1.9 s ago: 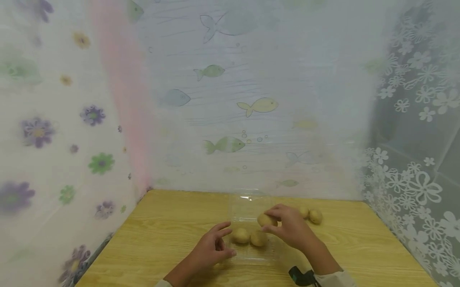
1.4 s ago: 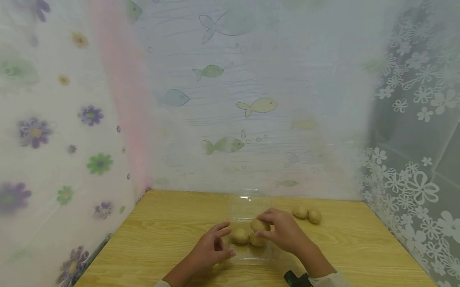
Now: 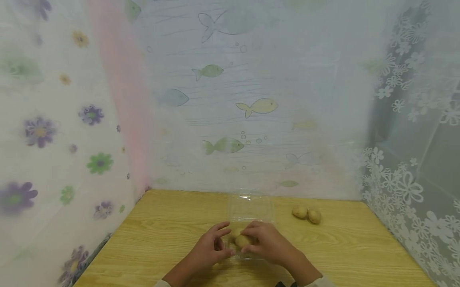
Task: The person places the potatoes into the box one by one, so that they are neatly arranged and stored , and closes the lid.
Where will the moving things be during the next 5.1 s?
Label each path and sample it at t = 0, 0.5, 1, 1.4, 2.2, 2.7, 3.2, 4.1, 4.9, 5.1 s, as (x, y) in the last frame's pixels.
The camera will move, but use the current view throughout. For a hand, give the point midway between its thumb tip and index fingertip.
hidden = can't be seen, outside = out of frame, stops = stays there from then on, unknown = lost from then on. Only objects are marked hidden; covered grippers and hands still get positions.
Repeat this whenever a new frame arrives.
right hand: (238, 243) (236, 246) (234, 249) (235, 244) (236, 245) (237, 248) (237, 248) (237, 248) (250, 232) (255, 227)

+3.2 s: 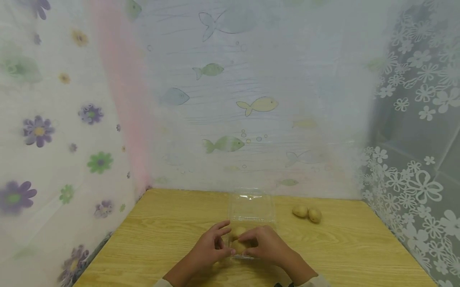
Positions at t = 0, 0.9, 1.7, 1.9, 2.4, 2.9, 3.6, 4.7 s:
right hand: (237, 248) (238, 247) (251, 232) (256, 227) (276, 211) (293, 204) (304, 209) (305, 214)

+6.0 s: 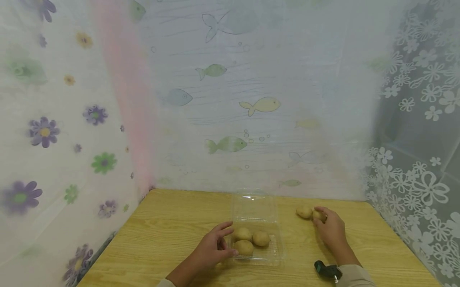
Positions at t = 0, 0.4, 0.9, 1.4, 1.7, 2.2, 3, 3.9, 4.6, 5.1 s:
yellow potato: (318, 216) (317, 216) (318, 214) (320, 210) (320, 207) (317, 205) (312, 204) (306, 205) (297, 209) (288, 214)
right hand: (313, 213) (312, 212) (314, 210) (315, 207) (314, 204) (312, 200) (306, 200) (300, 200) (291, 205) (282, 212)

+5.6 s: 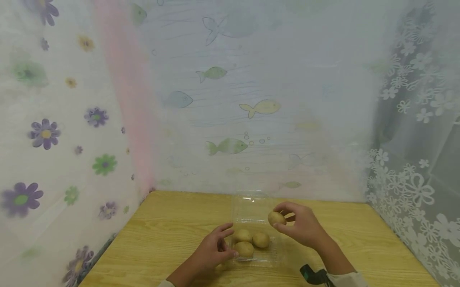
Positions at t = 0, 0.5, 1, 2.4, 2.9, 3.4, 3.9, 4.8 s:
yellow potato: (277, 219) (271, 229) (268, 235) (265, 249) stops
right hand: (271, 218) (265, 228) (263, 234) (261, 249) (261, 251) (261, 251) (259, 252) (257, 250)

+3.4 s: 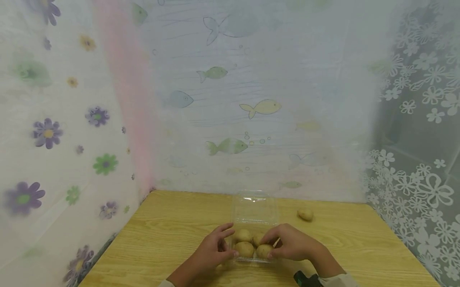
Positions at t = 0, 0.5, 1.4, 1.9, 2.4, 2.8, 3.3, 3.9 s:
right hand: (261, 251) (259, 252) (257, 250) (258, 249) (258, 248) (259, 248) (258, 248) (261, 240)

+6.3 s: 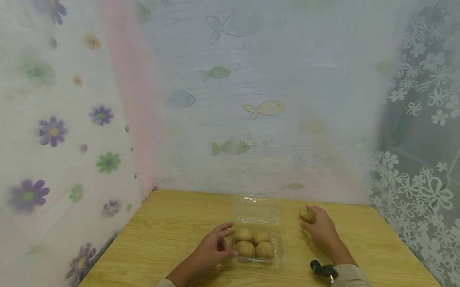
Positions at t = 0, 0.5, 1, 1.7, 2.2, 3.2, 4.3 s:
yellow potato: (308, 215) (313, 221) (311, 224) (318, 233) (323, 238) (319, 232) (298, 246)
right hand: (301, 215) (306, 221) (305, 224) (309, 232) (310, 235) (305, 225) (282, 240)

